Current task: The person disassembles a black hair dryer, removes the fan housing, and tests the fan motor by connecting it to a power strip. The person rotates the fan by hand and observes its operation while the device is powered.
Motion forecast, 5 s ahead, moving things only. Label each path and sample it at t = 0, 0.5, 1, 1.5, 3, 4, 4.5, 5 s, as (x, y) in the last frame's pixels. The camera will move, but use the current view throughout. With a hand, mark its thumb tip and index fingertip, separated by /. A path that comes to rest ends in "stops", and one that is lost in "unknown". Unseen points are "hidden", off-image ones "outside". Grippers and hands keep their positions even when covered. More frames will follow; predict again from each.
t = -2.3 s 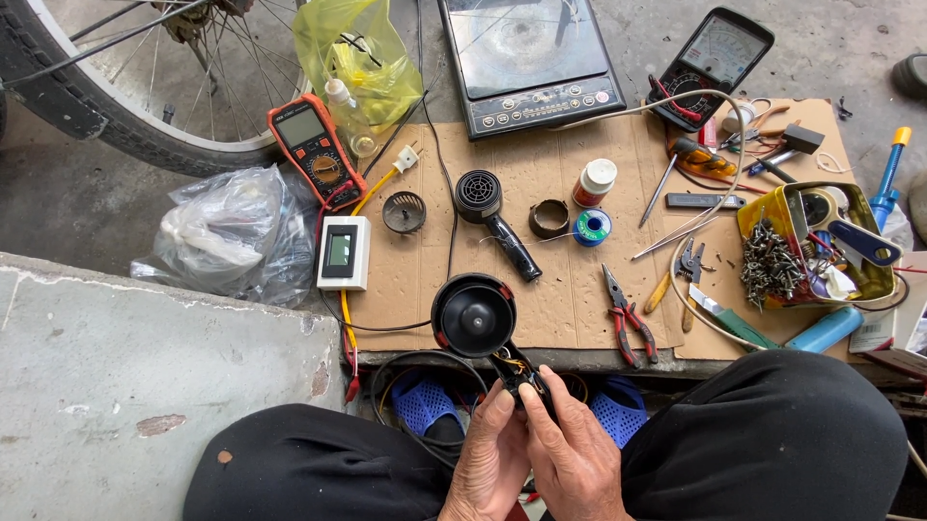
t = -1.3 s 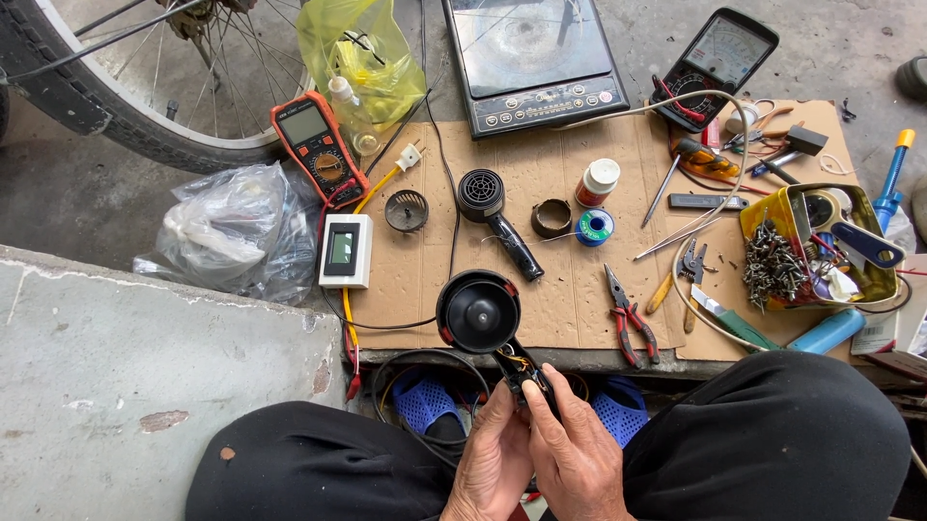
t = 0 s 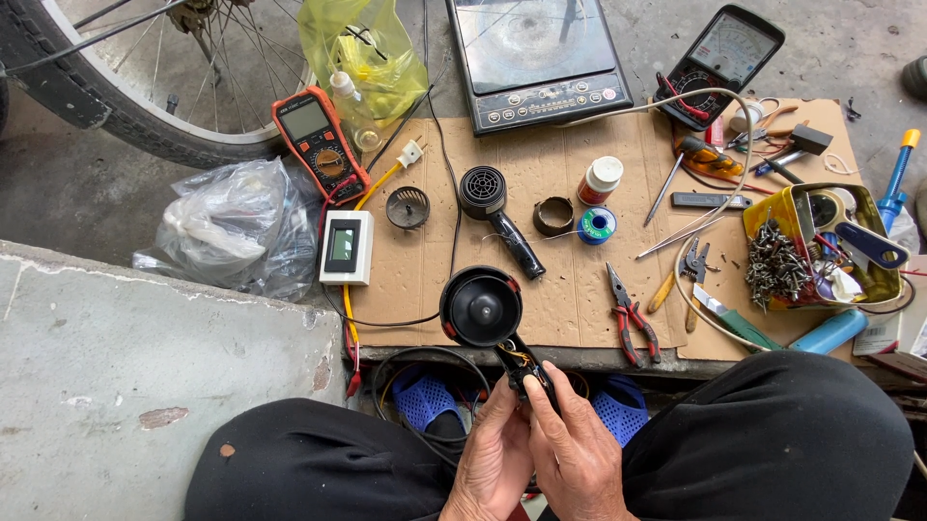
black hair dryer with exposed fan: (491, 329) (492, 328) (492, 327) (492, 328) (510, 321) (522, 319) (518, 321) (509, 327)
left hand: (511, 382)/(527, 365) (511, 381)/(528, 364) (510, 380)/(527, 362) (509, 380)/(527, 360) (507, 367)/(538, 367) (487, 306)/(482, 291) (492, 308)/(473, 291) (483, 309)/(469, 291)
right hand: (535, 410)/(530, 382) (536, 408)/(532, 380) (535, 409)/(531, 379) (536, 407)/(531, 378) (545, 404)/(535, 362) (548, 413)/(563, 364) (543, 419)/(559, 367) (539, 422)/(553, 369)

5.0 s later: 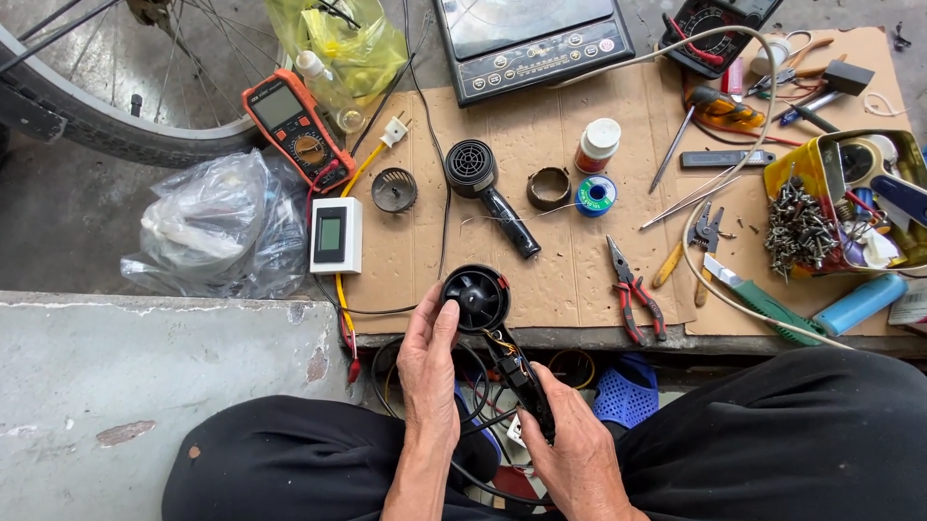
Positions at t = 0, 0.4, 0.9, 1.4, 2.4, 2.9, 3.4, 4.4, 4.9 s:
black hair dryer with exposed fan: (485, 320) (473, 327) (474, 326) (483, 321) (501, 318) (517, 315) (519, 318) (533, 313) (532, 313)
left hand: (451, 306)/(443, 284) (443, 310)/(431, 294) (450, 312)/(431, 293) (460, 310)/(443, 287) (475, 308)/(461, 280) (488, 312)/(473, 278) (493, 317)/(479, 280) (516, 318)/(500, 282) (512, 320)/(495, 283)
right hand: (522, 416)/(536, 361) (517, 420)/(526, 364) (518, 420)/(526, 365) (522, 418)/(534, 364) (530, 414)/(545, 362) (543, 411)/(558, 365) (545, 409)/(555, 366) (554, 405)/(563, 366) (554, 403)/(555, 378)

